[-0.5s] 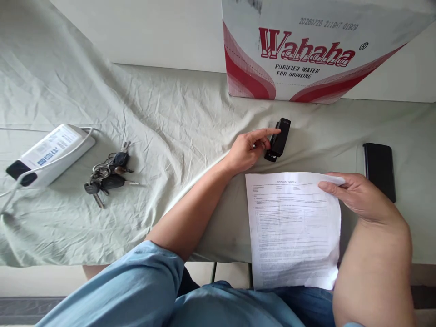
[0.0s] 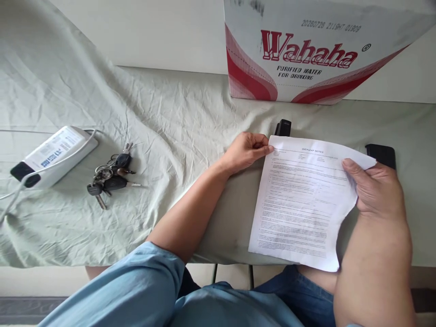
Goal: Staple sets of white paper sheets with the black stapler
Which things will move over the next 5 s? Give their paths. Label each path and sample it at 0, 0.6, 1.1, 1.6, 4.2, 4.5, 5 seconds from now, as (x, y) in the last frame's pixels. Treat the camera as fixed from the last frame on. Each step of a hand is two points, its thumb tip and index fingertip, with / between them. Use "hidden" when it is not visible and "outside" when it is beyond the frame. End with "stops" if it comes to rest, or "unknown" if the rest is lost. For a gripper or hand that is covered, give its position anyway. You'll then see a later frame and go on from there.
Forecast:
stack of white printed paper sheets: (305, 202) (299, 187) (300, 184) (298, 186) (323, 146) (295, 208) (292, 221)
left hand: (285, 150)/(264, 155) (272, 121)/(255, 144) unknown
right hand: (339, 159)/(342, 157) (341, 158)/(352, 158) (353, 153)/(368, 154) (348, 153)/(364, 154) (370, 174)/(368, 167) (333, 184)/(331, 163) (312, 183)/(317, 189)

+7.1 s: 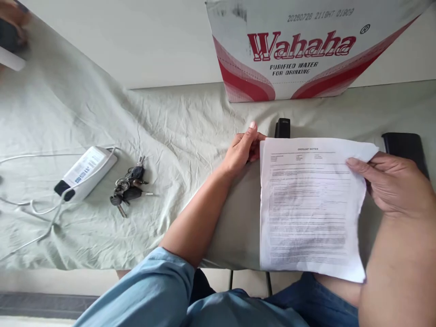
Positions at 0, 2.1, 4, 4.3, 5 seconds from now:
stack of white printed paper sheets: (311, 205) (313, 185) (334, 142) (350, 150) (353, 143)
left hand: (259, 113)/(265, 150) (265, 120)/(261, 145) (244, 135)/(240, 128) (243, 141)/(242, 136) (268, 133)/(261, 134)
right hand: (338, 166)/(346, 158) (369, 139)/(378, 140) (373, 163)/(381, 146) (382, 168)/(386, 133) unknown

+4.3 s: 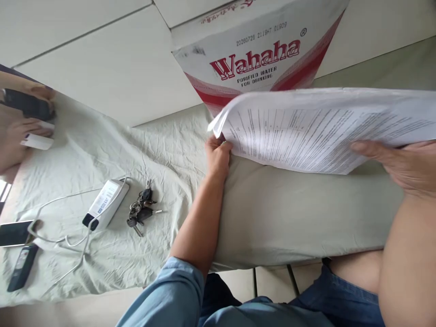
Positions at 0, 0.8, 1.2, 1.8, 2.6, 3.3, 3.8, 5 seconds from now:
stack of white printed paper sheets: (320, 132) (325, 125) (314, 181) (303, 167) (299, 197) (313, 220) (310, 224) (307, 223)
left hand: (231, 147)/(229, 143) (247, 135)/(245, 137) (265, 160)/(257, 159) (253, 146)/(257, 144) (269, 175)/(269, 162) (273, 172)/(268, 163) (269, 172)/(265, 171) (271, 174)/(270, 172)

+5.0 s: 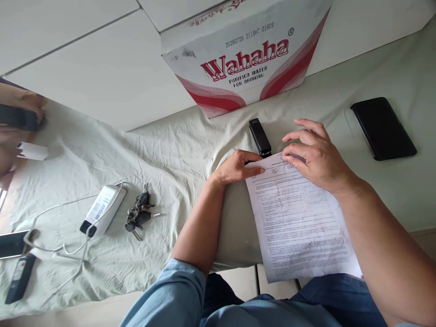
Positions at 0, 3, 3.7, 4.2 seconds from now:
stack of white printed paper sheets: (303, 218) (336, 239) (317, 223) (289, 212)
left hand: (267, 172)/(266, 170) (257, 152)/(261, 138) (237, 179)/(238, 173) (244, 200)/(240, 210)
right hand: (285, 152)/(278, 161) (308, 169)/(319, 170) (307, 165)/(311, 163) (286, 160)/(291, 160)

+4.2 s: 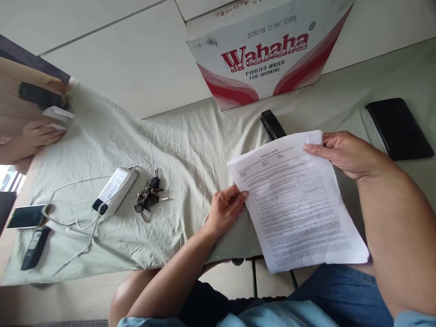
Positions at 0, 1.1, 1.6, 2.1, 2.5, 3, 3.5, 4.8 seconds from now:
stack of white printed paper sheets: (296, 203) (295, 204) (298, 204) (294, 204) (289, 207) (288, 157) (276, 195) hidden
left hand: (251, 189)/(245, 201) (255, 184)/(239, 199) (256, 185)/(239, 201) (249, 178)/(244, 196) (253, 183)/(243, 197) (244, 178)/(241, 182) (236, 186)/(225, 170) unknown
right hand: (296, 151)/(301, 153) (305, 150)/(312, 148) (305, 148)/(317, 145) (296, 147)/(313, 150) (295, 150)/(303, 136) (322, 142)/(324, 144) (336, 188)/(305, 195) (343, 161)/(333, 145)

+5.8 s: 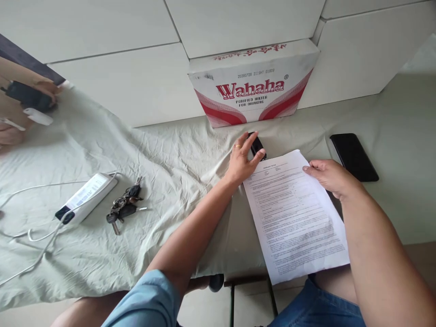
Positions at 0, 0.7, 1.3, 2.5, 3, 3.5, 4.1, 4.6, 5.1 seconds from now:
stack of white printed paper sheets: (296, 216) (304, 219) (310, 228) (285, 203) (284, 201) (282, 200) (291, 128) (306, 166) (299, 169)
black stapler: (257, 146) (258, 156) (258, 158) (254, 144) (254, 144) (254, 144) (254, 144) (254, 144) hidden
left hand: (262, 151)/(257, 137) (259, 160)/(260, 148) (257, 160)/(256, 147) (237, 143)/(241, 166) (231, 144)/(245, 160) (254, 155)/(253, 164) (227, 150)/(227, 145) (241, 167)/(239, 163) (244, 164)/(236, 172)
right hand: (291, 169)/(310, 177) (302, 174)/(315, 179) (311, 187)/(312, 188) (306, 170)/(310, 171) (300, 169)/(311, 171) (297, 165)/(307, 165) (348, 159)/(374, 157) (319, 172)/(327, 162) (370, 159)/(347, 154)

